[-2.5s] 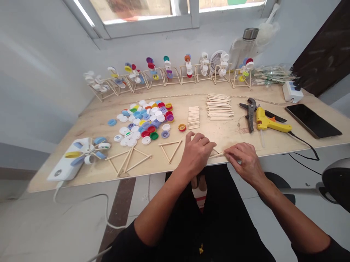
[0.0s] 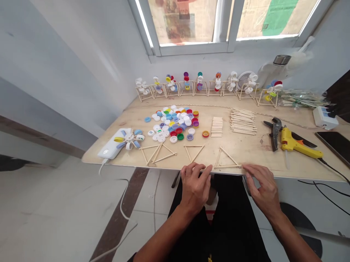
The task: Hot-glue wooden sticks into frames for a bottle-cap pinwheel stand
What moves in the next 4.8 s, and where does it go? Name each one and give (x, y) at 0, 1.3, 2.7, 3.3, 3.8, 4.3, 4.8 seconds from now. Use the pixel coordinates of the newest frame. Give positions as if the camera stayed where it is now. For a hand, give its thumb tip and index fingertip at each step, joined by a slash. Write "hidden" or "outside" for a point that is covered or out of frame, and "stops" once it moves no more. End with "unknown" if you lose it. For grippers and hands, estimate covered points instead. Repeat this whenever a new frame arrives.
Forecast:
wooden stick triangle: (225, 161) (226, 161) (233, 155) (223, 153) stops
left hand: (207, 176)/(211, 167) (188, 170)/(191, 169) (183, 159)/(185, 161) (179, 155)/(184, 155) (181, 155)/(186, 152) (182, 156)/(187, 153) (191, 149)/(196, 149)
right hand: (248, 175)/(243, 167) (235, 156)/(233, 158) (235, 152)/(241, 156) (228, 152)/(232, 156) (224, 154)/(227, 158) stops

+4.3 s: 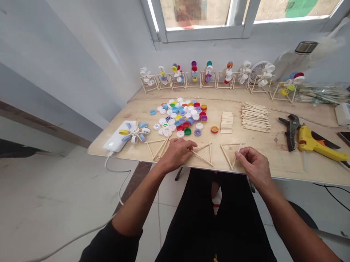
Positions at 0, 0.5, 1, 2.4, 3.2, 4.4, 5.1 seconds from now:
wooden stick triangle: (204, 153) (206, 153) (211, 156) (203, 154) stops
left hand: (190, 152)/(196, 149) (201, 146)/(205, 146) (209, 145)/(208, 149) (196, 149)/(196, 152) (206, 154)/(209, 153) (207, 150)/(211, 147) (206, 151)/(210, 146)
right hand: (236, 153)/(238, 157) (237, 153)/(239, 157) (238, 153)/(240, 157) (233, 154)/(235, 160) (253, 158)/(252, 166) (259, 131)/(257, 133) (261, 136)/(260, 139)

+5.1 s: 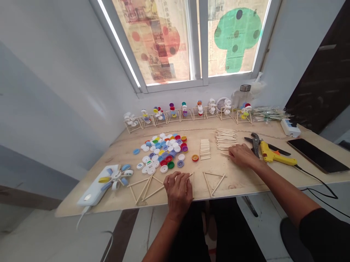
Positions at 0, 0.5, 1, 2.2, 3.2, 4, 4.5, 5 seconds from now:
small bunch of wooden sticks: (229, 155) (235, 162) (235, 167) (237, 167) (236, 165) stops
left hand: (188, 181)/(190, 176) (189, 179)/(190, 171) (186, 179)/(188, 167) (180, 183)/(184, 171) (184, 187)/(192, 188) (190, 190)/(195, 195) (212, 200)/(209, 188) (211, 197)/(212, 192)
right hand: (233, 155)/(233, 158) (236, 165)/(236, 167) (236, 168)/(235, 170) (235, 168)/(237, 167) (232, 166)/(237, 166) (234, 168)/(236, 167) stops

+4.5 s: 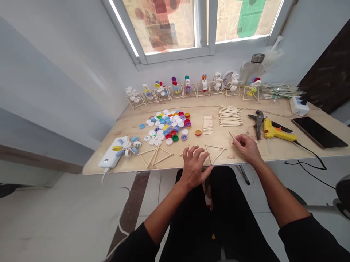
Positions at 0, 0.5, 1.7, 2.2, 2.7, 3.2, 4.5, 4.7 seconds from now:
small bunch of wooden sticks: (234, 139) (234, 139) (204, 176) (203, 173) (203, 172) stops
left hand: (210, 166)/(209, 157) (210, 164)/(211, 160) (203, 171)/(204, 176) (202, 165)/(202, 168) stops
right hand: (233, 142)/(235, 142) (233, 142)/(234, 142) (203, 175)/(203, 181) (203, 176)/(203, 183) (206, 175)/(203, 183) (205, 178)/(202, 182) stops

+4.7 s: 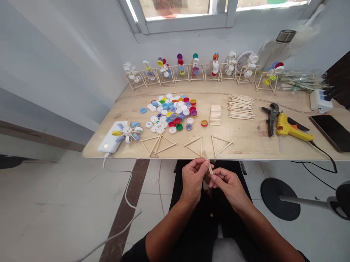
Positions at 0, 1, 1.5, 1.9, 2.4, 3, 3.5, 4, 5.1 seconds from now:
small bunch of wooden sticks: (209, 166) (204, 158) (201, 157) (206, 157) (209, 162) (208, 160) (207, 165) (207, 171) (207, 172)
left hand: (210, 162)/(209, 163) (202, 153)/(203, 151) (198, 152)/(199, 150) (203, 152)/(205, 150) (204, 155)/(207, 153) (204, 153)/(205, 153) (204, 159)/(205, 158) (204, 164)/(205, 163) (205, 164)/(207, 163)
right hand: (210, 174)/(209, 179) (214, 170)/(208, 159) (216, 183)/(212, 188) (242, 182)/(235, 179) (210, 186)/(213, 193) (272, 187)/(272, 182) (264, 158)/(261, 151) (250, 120)/(246, 120) (242, 119)/(241, 120)

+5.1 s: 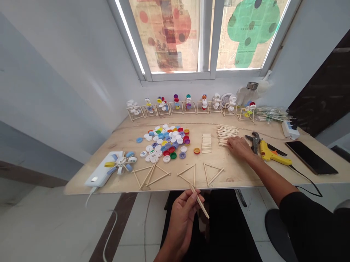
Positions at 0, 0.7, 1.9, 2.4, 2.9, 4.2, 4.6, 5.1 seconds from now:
small bunch of wooden sticks: (200, 202) (225, 154) (222, 169) (215, 171) (218, 172) (222, 176) (222, 178) (222, 179)
single wooden stick: (227, 145) (244, 149) (226, 169) (225, 168) (226, 171) (225, 177) stops
left hand: (198, 194)/(200, 192) (224, 156)/(226, 158) (226, 166)/(226, 166) (219, 166)/(216, 169) (222, 167)/(217, 171) (226, 171)/(224, 172) (226, 172)/(224, 175) (227, 173)/(224, 176)
right hand: (230, 146)/(230, 147) (244, 152)/(245, 153) (225, 170)/(227, 172) (223, 168)/(225, 169) (224, 168)/(225, 169) (224, 171)/(217, 168) stops

